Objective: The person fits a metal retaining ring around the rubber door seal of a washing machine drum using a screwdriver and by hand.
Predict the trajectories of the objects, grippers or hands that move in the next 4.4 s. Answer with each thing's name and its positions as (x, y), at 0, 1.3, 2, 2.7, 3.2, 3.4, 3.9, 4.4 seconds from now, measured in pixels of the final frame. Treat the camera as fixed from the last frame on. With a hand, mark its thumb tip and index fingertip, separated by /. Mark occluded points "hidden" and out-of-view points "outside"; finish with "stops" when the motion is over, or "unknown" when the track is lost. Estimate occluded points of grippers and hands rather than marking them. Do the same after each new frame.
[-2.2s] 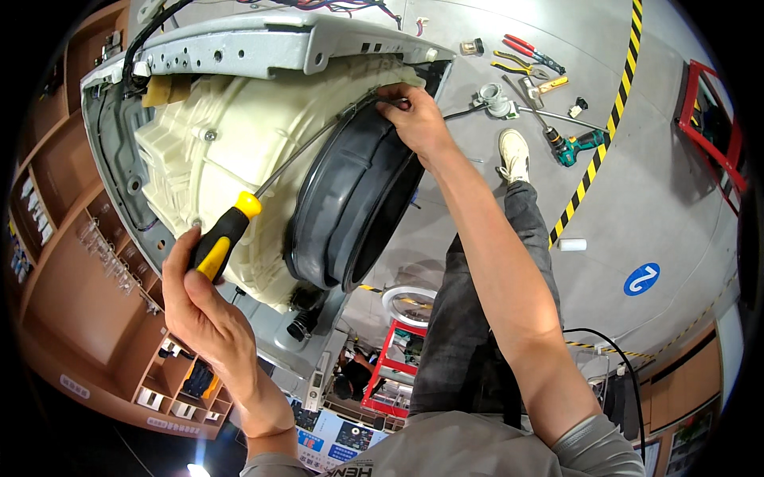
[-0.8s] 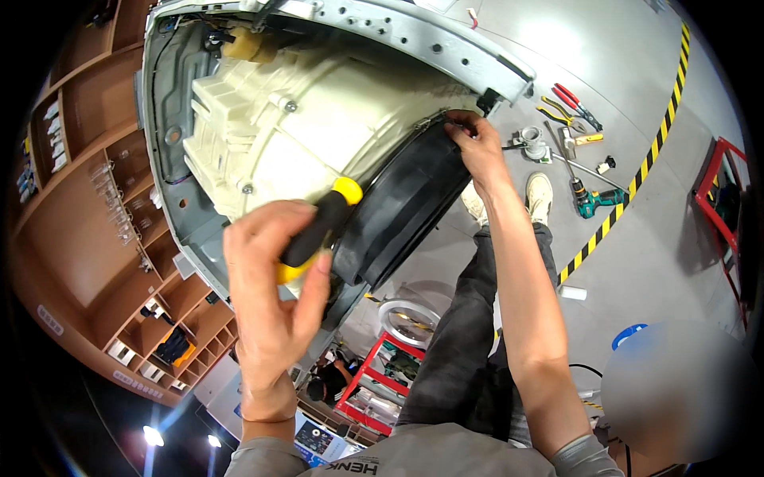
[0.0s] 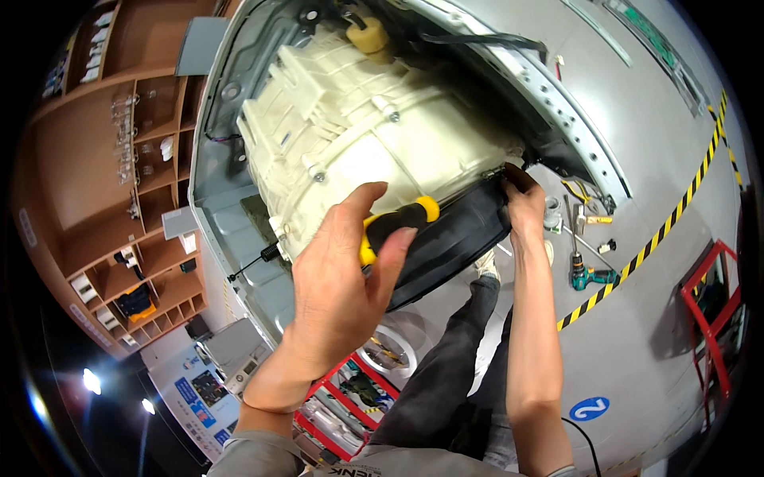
yellow and black screwdriver: (419, 212) (417, 218) (366, 198) (326, 179) (322, 182) (333, 188) (409, 204) (414, 218)
left hand: (404, 234)/(380, 187) (397, 261)/(396, 228) (310, 216)/(314, 188) (286, 185)/(280, 174) (274, 190)/(270, 171) (289, 206)/(280, 178) (370, 230)/(356, 198) (408, 247)/(398, 219)
right hand: (503, 181)/(503, 165) (500, 181)/(501, 167) (486, 177)/(489, 159) (480, 178)/(483, 161) (480, 181)/(489, 163) (481, 183)/(487, 166) (504, 179)/(511, 162) (357, 55)/(387, 28)

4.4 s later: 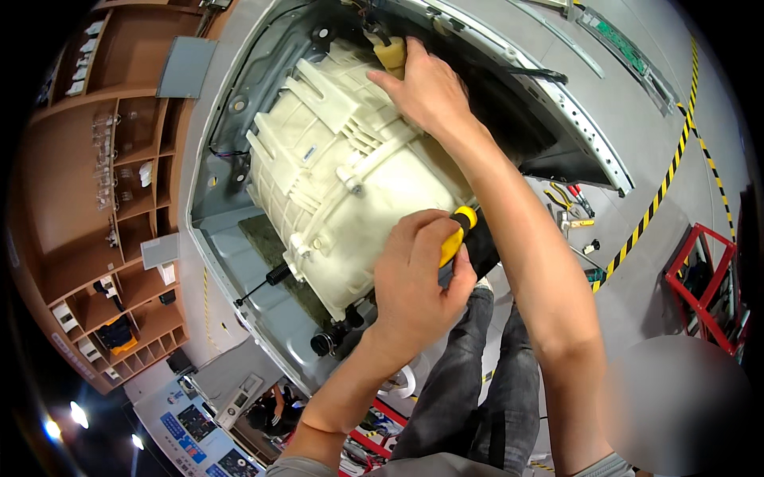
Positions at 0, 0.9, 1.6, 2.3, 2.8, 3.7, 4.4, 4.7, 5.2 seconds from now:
yellow and black screwdriver: (462, 222) (464, 224) (460, 228) (414, 222) (375, 210) (425, 224) (441, 227) (440, 228) (434, 225)
suspension rod with yellow foam sleeve: (390, 52) (469, 91) (524, 151) (593, 288) (602, 304) (531, 182) (421, 86) stops
left hand: (453, 250)/(451, 223) (458, 259)/(458, 229) (452, 275)/(449, 244) (385, 248)/(368, 225) (349, 229)/(334, 207) (393, 248)/(380, 226) (422, 256)/(409, 231) (415, 254)/(403, 230) (404, 242)/(392, 223)
right hand: (385, 74)/(409, 50) (484, 102)/(492, 89) (527, 174)/(542, 167) (591, 297)/(595, 300) (599, 309)/(603, 308) (521, 195)/(527, 179) (425, 113)/(442, 85) (516, 163)/(516, 156) (496, 189)/(496, 178)

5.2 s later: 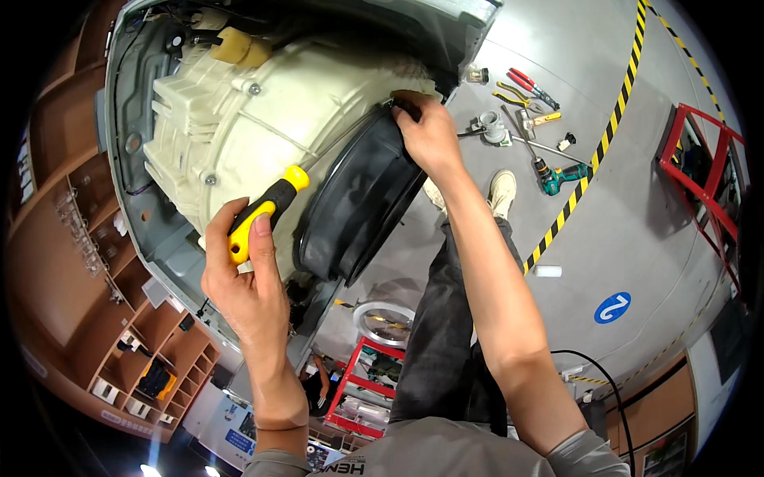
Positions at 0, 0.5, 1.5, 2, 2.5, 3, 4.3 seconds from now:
left hand: (254, 218)/(244, 203) (265, 228)/(214, 188) (246, 212)/(238, 227) (246, 215)/(233, 223) (256, 226)/(232, 195) (243, 217)/(207, 193) (245, 226)/(212, 197)
right hand: (399, 108)/(399, 95) (396, 110)/(392, 97) (395, 110)/(393, 95) (395, 111)/(390, 98) (397, 111)/(393, 96) (420, 101)/(418, 94) (408, 105)/(401, 91)

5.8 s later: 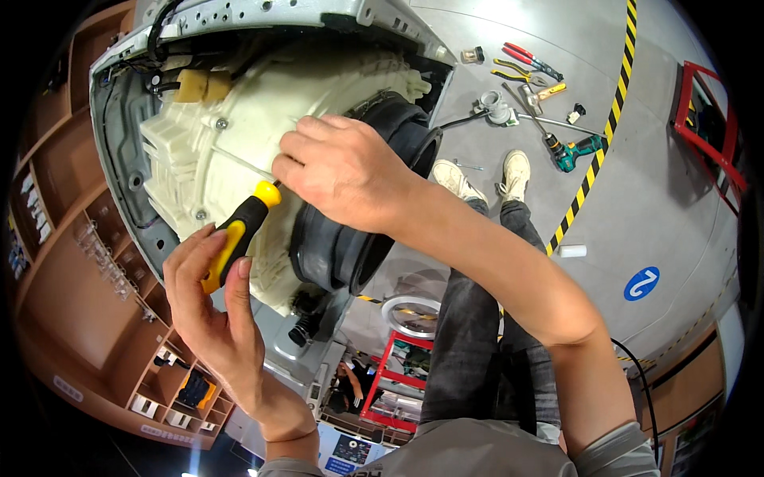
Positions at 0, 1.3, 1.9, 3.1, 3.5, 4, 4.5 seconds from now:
yellow and black screwdriver: (263, 199) (280, 206) (269, 206) (274, 211) (272, 210) (279, 207) (279, 215)
left hand: (238, 257)/(216, 235) (274, 269)/(246, 239) (256, 260)/(234, 240) (251, 254)/(237, 240) (253, 250)/(240, 234) (274, 262)/(237, 229) (242, 259)/(241, 247)
right hand: (303, 179)/(302, 172) (312, 176)/(313, 169) (316, 177)/(314, 172) (322, 178)/(320, 170) (322, 173)/(324, 168) (329, 162)/(329, 159) (333, 205)/(317, 175)

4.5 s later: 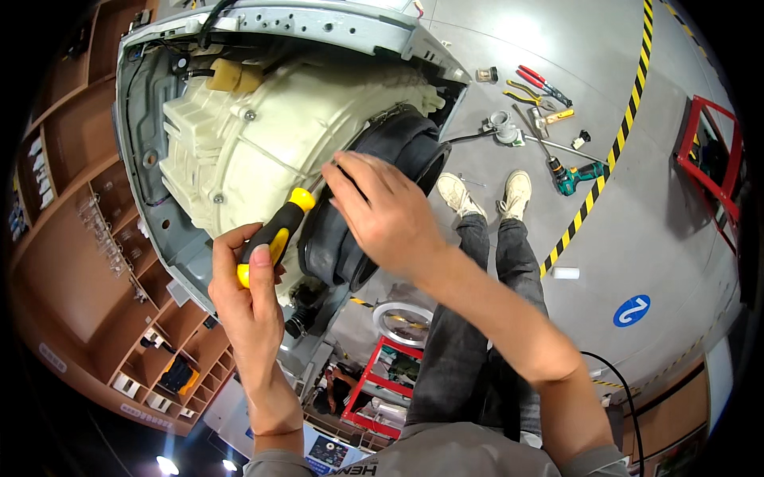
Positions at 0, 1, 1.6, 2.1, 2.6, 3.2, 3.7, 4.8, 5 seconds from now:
yellow and black screwdriver: (297, 205) (294, 201) (297, 207) (282, 204) (286, 207) (287, 209) (273, 229) (278, 226) (278, 224)
left hand: (259, 242)/(257, 231) (260, 245)/(248, 220) (288, 252)/(269, 224) (253, 234)/(249, 215) (259, 238)/(252, 221) (285, 251)/(279, 224) (277, 245)/(262, 224) stops
right hand: (347, 202)/(336, 173) (332, 203)/(317, 170) (319, 203)/(301, 179) (306, 198)/(295, 178) (303, 201)/(297, 186) (313, 213)/(294, 187) (296, 217)/(287, 202) (302, 231)/(293, 213) (304, 229)/(294, 211)

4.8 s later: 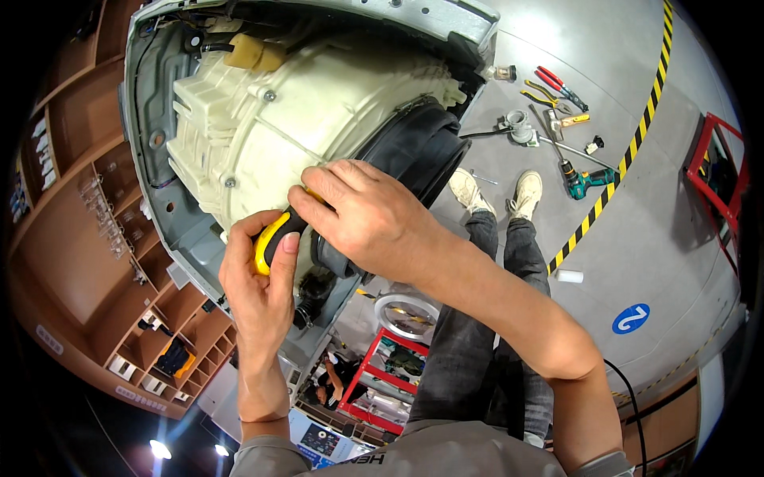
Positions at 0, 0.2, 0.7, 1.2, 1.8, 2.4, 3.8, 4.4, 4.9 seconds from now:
yellow and black screwdriver: (295, 216) (295, 214) (290, 226) (285, 220) (283, 216) (284, 213) (280, 218) (289, 223) (289, 221)
left hand: (291, 234)/(276, 219) (293, 234)/(276, 218) (300, 244)/(277, 217) (285, 241)/(262, 220) (283, 233)/(262, 217) (277, 228)/(259, 210) (292, 239)/(265, 213) (269, 226)/(273, 218) (250, 212)/(276, 221)
right hand: (321, 222)/(312, 203) (323, 220)/(314, 202) (313, 226)/(310, 211) (311, 221)/(302, 200) (318, 219)/(287, 186) (315, 216)/(286, 181) (306, 209)/(294, 197) (312, 226)/(304, 209) (315, 221)/(308, 206)

